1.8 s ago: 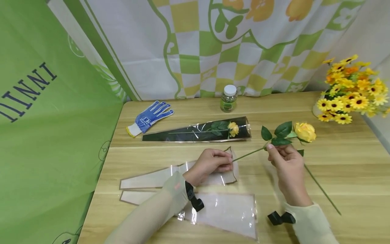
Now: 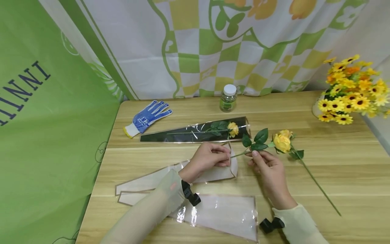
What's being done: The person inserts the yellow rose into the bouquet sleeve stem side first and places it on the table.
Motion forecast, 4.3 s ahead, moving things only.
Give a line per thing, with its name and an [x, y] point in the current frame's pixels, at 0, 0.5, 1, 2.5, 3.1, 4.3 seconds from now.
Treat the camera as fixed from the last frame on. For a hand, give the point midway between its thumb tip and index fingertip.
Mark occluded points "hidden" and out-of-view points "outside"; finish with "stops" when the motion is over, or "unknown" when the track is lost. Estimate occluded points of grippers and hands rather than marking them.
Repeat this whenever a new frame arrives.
yellow rose with stem: [256, 148] [251, 151] [250, 148] [242, 155] [242, 152] [238, 155]
right hand: [253, 152] [248, 154] [255, 152] [253, 155] [259, 152] [262, 153]

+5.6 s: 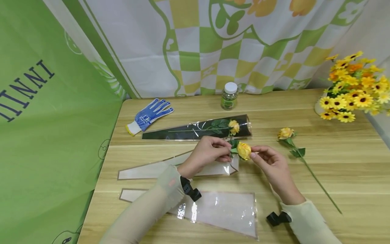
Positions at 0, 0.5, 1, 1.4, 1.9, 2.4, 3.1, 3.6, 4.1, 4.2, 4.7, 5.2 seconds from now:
yellow rose with stem: [234, 149] [234, 148] [235, 149] [235, 151] [235, 152] [235, 154] [234, 156] [232, 156] [222, 160] [220, 160] [220, 156] [206, 150]
pale clear bouquet sleeve: [175, 165] [176, 164] [175, 164] [175, 164] [177, 161] [178, 160] [177, 162] [178, 159] stops
left hand: [234, 149] [235, 151] [235, 149] [234, 147] [235, 147] [235, 148] [237, 150] [236, 150] [232, 146] [230, 145] [230, 142] [206, 142]
right hand: [252, 152] [250, 149] [248, 147] [247, 148] [245, 151] [243, 154] [240, 153] [239, 152] [237, 152] [236, 153] [235, 155] [234, 149]

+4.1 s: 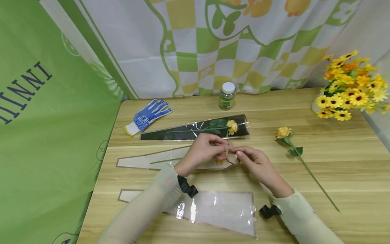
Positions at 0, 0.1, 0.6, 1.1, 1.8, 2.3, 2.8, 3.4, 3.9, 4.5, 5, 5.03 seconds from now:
yellow rose with stem: [221, 160] [218, 159] [218, 156] [204, 150] [212, 150] [221, 150] stops
pale clear bouquet sleeve: [175, 157] [174, 157] [174, 155] [176, 156] [190, 153] [199, 153] stops
pale clear bouquet sleeve: [196, 207] [196, 207] [196, 207] [196, 207] [196, 207] [196, 207] [192, 205] [185, 183] [184, 183] [179, 183] [175, 184] [175, 184]
left hand: [230, 146] [228, 145] [228, 142] [204, 142] [203, 158] [210, 159] [228, 216] [217, 195] [219, 195] [224, 185] stops
right hand: [235, 152] [235, 153] [233, 154] [232, 149] [243, 146] [253, 147] [266, 155] [249, 184] [241, 185] [238, 177] [229, 179] [229, 179]

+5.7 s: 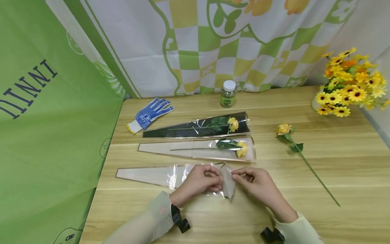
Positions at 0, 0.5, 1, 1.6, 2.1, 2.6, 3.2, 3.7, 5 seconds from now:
yellow rose with stem: [302, 157] [302, 157] [302, 157] [298, 157] [300, 139] [278, 149] [279, 148] [273, 154] [260, 164]
pale clear bouquet sleeve: [179, 177] [179, 179] [178, 180] [178, 180] [178, 180] [178, 179] [178, 179] [180, 179] [180, 187]
left hand: [225, 177] [223, 173] [228, 172] [229, 172] [229, 171] [230, 171] [230, 170] [235, 170] [237, 168]

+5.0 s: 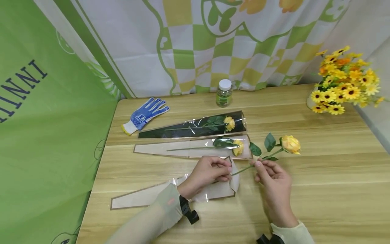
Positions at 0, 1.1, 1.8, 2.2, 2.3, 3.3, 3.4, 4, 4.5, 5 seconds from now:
yellow rose with stem: [257, 163] [258, 161] [250, 165] [248, 167] [248, 168] [243, 169] [242, 170] [240, 169] [238, 168] [235, 168]
pale clear bouquet sleeve: [177, 188] [176, 186] [176, 184] [177, 183] [177, 182] [177, 177] [177, 178] [175, 180] [174, 178] [175, 175]
left hand: [234, 168] [233, 168] [234, 166] [235, 165] [235, 165] [235, 161] [235, 161] [232, 160] stops
right hand: [258, 163] [266, 159] [257, 164] [252, 165] [253, 165] [246, 168] [244, 169] [261, 162] [262, 162] [258, 165]

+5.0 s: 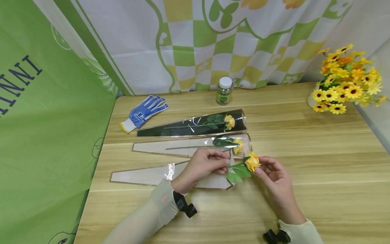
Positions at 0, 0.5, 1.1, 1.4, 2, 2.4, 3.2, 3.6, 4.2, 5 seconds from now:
yellow rose with stem: [236, 168] [233, 170] [232, 172] [230, 172] [228, 175] [224, 176] [222, 180] [219, 181] [218, 182] [218, 177]
pale clear bouquet sleeve: [174, 174] [175, 174] [175, 173] [175, 171] [176, 169] [175, 172] [178, 172] [178, 172] [180, 172] [182, 171]
left hand: [232, 160] [234, 160] [234, 159] [234, 158] [235, 160] [235, 160] [239, 162] [240, 162] [243, 163] [241, 158]
right hand: [258, 165] [253, 164] [249, 166] [248, 167] [247, 170] [243, 168] [240, 170] [240, 172] [237, 172] [242, 181]

